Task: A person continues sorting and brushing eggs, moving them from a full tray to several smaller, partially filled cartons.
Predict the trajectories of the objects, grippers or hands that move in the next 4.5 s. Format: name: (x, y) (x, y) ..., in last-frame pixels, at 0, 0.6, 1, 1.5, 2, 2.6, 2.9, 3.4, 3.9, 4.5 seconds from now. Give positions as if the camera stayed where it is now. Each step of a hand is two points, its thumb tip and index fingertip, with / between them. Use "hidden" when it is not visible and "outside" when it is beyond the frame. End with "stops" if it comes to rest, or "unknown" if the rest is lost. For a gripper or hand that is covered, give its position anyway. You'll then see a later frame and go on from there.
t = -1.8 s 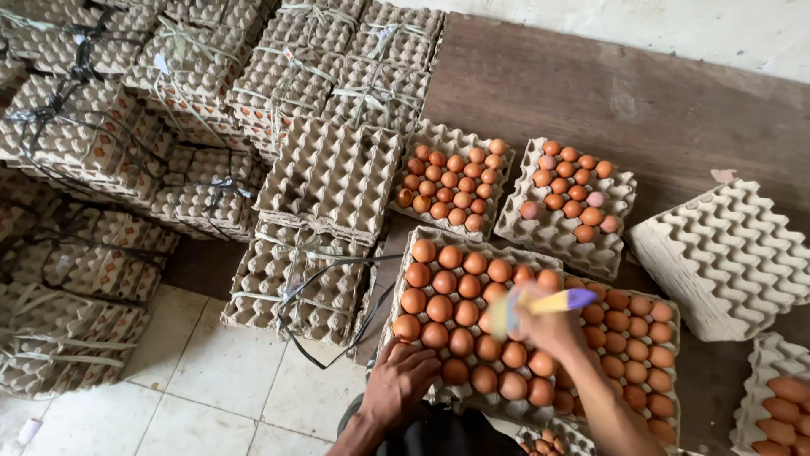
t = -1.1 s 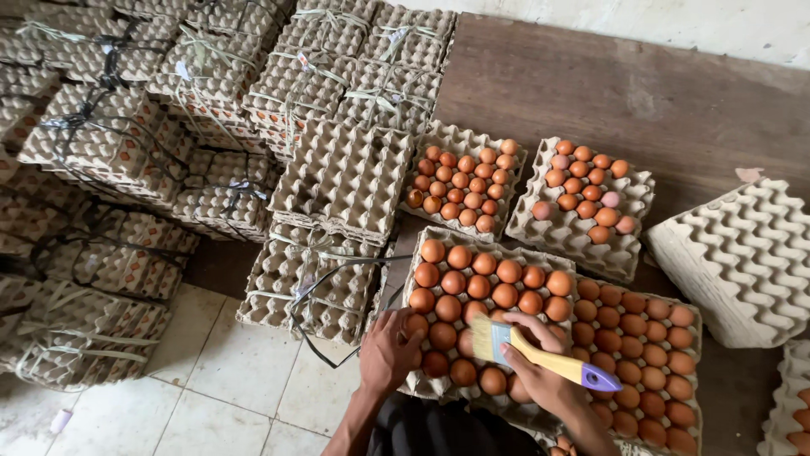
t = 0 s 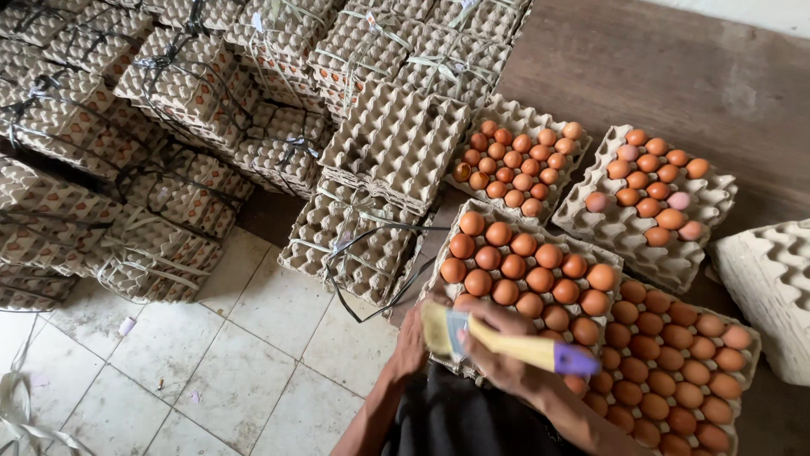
paintbrush with purple-tipped handle: (506, 345) (562, 336) (569, 327) (543, 324) (577, 314) (529, 290) (563, 340) (514, 313) (532, 301) (624, 355)
brown egg: (472, 223) (472, 223) (472, 223) (472, 223) (472, 223) (472, 223) (471, 224) (468, 245) (462, 227) hidden
left hand: (427, 317)/(452, 313) (460, 302)/(449, 282) (435, 264)/(453, 268) (455, 266)/(450, 262) (465, 241)/(460, 242) (462, 242)/(464, 243) (472, 244)/(475, 222) (458, 228)/(481, 253) (458, 216)/(470, 224) (516, 232)/(519, 225)
right hand: (464, 341)/(457, 321) (533, 324)/(534, 304) (533, 315)/(533, 292) (506, 317)/(505, 294) (535, 300)/(544, 287) (489, 282)/(497, 262) (535, 329)/(546, 310) (495, 291)/(508, 273) (499, 286)/(504, 277) (590, 331)/(591, 325)

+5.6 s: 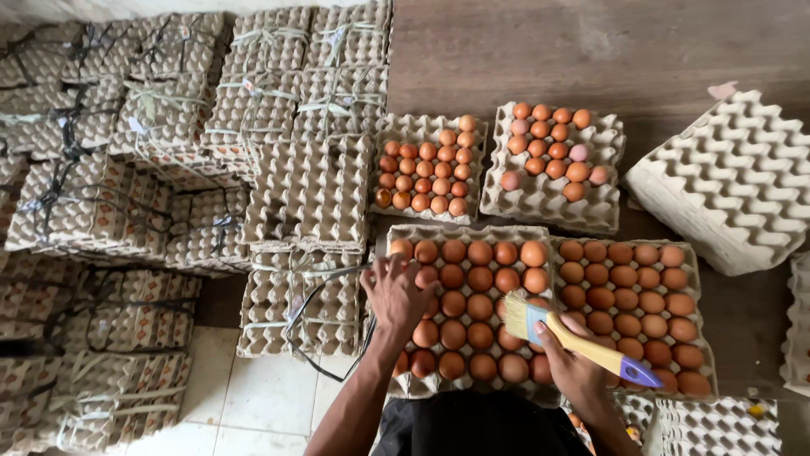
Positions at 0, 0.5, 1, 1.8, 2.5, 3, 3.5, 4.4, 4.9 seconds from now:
paintbrush with purple-tipped handle: (576, 342) (514, 306) (536, 314) (510, 369) (561, 346) (563, 349) (525, 374) (588, 367) (537, 374)
brown egg: (425, 277) (423, 315) (423, 279) stops
left hand: (441, 294)/(418, 279) (408, 304)/(436, 300) (445, 289)/(426, 273) (415, 327)/(436, 314) (440, 324)/(433, 310) (436, 351)/(418, 330) (428, 333)/(431, 327) (453, 381)/(454, 356) (445, 368)/(445, 361)
right hand: (540, 332)/(541, 328) (461, 311)/(466, 306) (498, 309)/(500, 300) (475, 358)/(484, 352) (516, 340)/(518, 330) (522, 344)/(523, 344) (488, 370)/(490, 363) (530, 366)/(527, 348) (499, 371)/(501, 367)

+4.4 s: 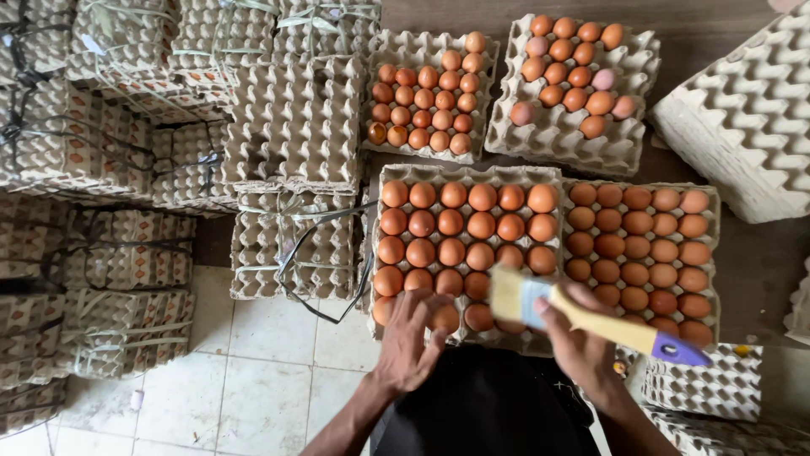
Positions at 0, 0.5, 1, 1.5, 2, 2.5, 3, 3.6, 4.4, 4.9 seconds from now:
paintbrush with purple-tipped handle: (595, 322) (538, 327) (592, 324) (547, 342) (614, 311) (604, 315) (540, 286) (582, 287) (516, 302) (581, 277)
brown egg: (448, 282) (448, 282) (448, 284) (443, 300) (443, 286) hidden hidden hidden hidden (445, 284)
brown egg: (451, 252) (451, 252) (451, 252) (451, 252) (451, 252) (451, 252) (438, 264) (446, 255) stops
brown egg: (451, 222) (451, 222) (451, 222) (451, 222) (451, 222) (451, 222) (451, 222) (451, 222) (436, 239) hidden
left hand: (447, 333)/(450, 306) (439, 317)/(440, 310) (465, 303)/(442, 280) (419, 283)/(452, 289) (458, 311)/(446, 280) (458, 275)/(438, 251) (433, 280)/(448, 263) (466, 260)/(449, 244) (423, 230)/(451, 231) (459, 211)/(458, 188)
right hand: (531, 319)/(529, 300) (497, 324)/(499, 319) (549, 309)/(550, 295) (491, 328)/(500, 308) (565, 299)/(559, 292) (555, 301)/(550, 292) (483, 289)/(489, 284) (538, 278)/(535, 269) (475, 293)/(476, 274) (537, 269)/(536, 262)

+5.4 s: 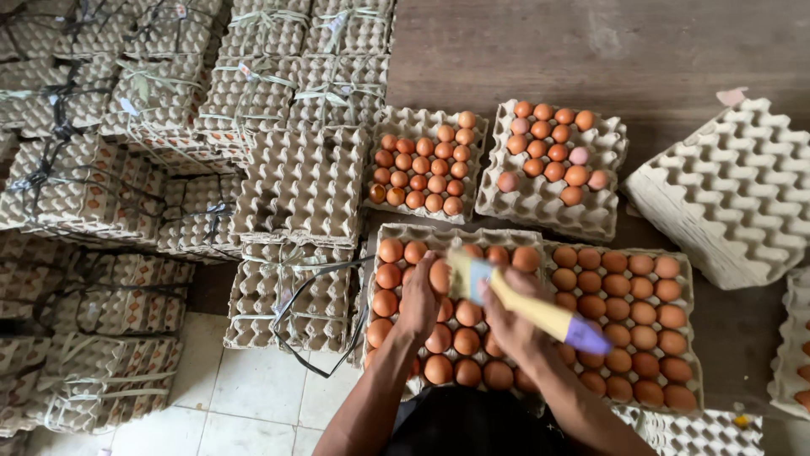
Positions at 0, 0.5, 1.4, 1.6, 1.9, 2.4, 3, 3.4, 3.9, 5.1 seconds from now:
paintbrush with purple-tipped handle: (526, 305) (564, 324) (572, 322) (589, 333) (584, 347) (543, 335) (579, 347) (596, 363) (557, 343) (606, 352)
brown egg: (440, 275) hidden hidden hidden (441, 254) stops
brown egg: (467, 282) (467, 282) (467, 282) (467, 282) (467, 282) (460, 297) (468, 283) stops
brown egg: (466, 311) (466, 311) (466, 311) (466, 311) (466, 311) (466, 311) (466, 312) (466, 312) (461, 333) (464, 310)
left hand: (433, 267)/(451, 256) (462, 273)/(462, 249) (488, 262)/(476, 246) (480, 272)/(476, 251) (479, 301)/(460, 276) (465, 296)/(477, 284) (487, 304)/(478, 278) (476, 333)/(454, 313) (453, 311)/(468, 329) (472, 365)/(451, 330)
right hand: (480, 288)/(485, 293) (524, 315)/(525, 308) (532, 311)/(532, 308) (550, 321)/(551, 319) (547, 328)/(546, 328) (501, 325)/(499, 316) (542, 340)/(540, 323) (559, 346)/(557, 341) (508, 349)/(519, 327) (568, 338)/(569, 328)

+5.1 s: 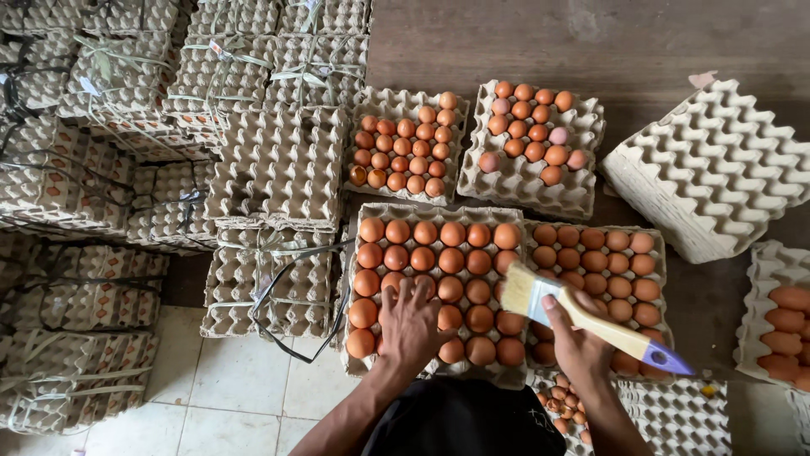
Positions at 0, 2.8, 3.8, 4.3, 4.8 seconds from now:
paintbrush with purple-tipped handle: (590, 322) hidden (514, 277) (566, 301) (535, 358)
brown egg: (514, 147) (525, 126) hidden hidden hidden
left hand: (458, 341)/(437, 307) (512, 176)/(526, 159) (459, 319)/(460, 308) (450, 351)/(457, 326) (453, 336)/(463, 335)
right hand: (553, 310)/(553, 300) (771, 282)/(766, 304) (486, 273)/(484, 259) (519, 301)/(514, 284) (494, 367)/(490, 349)

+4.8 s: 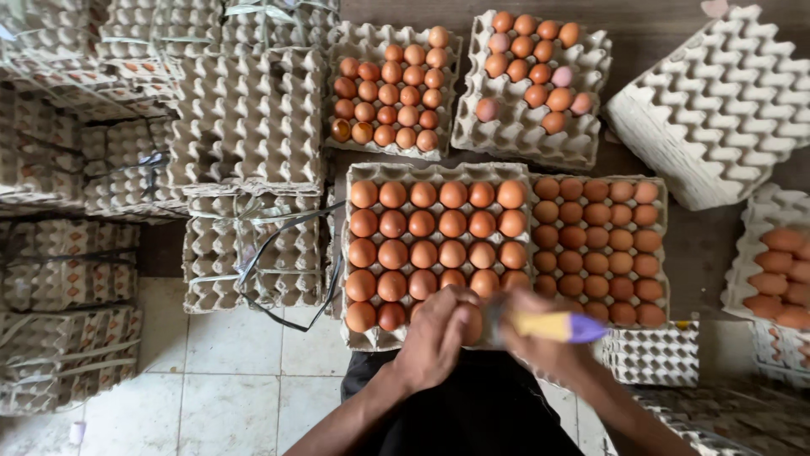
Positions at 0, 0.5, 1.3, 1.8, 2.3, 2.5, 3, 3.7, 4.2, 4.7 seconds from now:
paintbrush with purple-tipped handle: (542, 326) (592, 299) (655, 319) (640, 315) (573, 354) (641, 313) (618, 311) (582, 296) (620, 297) (621, 288)
brown egg: (468, 322) (481, 315) (492, 317) (483, 315) stops
brown egg: (482, 253) (482, 253) (482, 253) (482, 253) (482, 253) (482, 253) (479, 252) (490, 273) (485, 249) (489, 253)
left hand: (462, 314)/(471, 310) (489, 343)/(488, 311) (514, 336)/(510, 321) (501, 304)/(475, 277) (484, 283)/(491, 271) (511, 310)/(501, 284) (491, 264)/(481, 250) (482, 258)/(492, 272) (486, 266)/(499, 247) (496, 242)/(487, 218)
right hand: (500, 336)/(494, 317) (551, 291)/(552, 271) (607, 305)/(606, 283) (595, 303)/(592, 277) (529, 340)/(518, 324) (594, 297)/(595, 273) (578, 293)/(580, 269) (535, 288)/(530, 263) (580, 280)/(579, 261) (576, 278)/(577, 253)

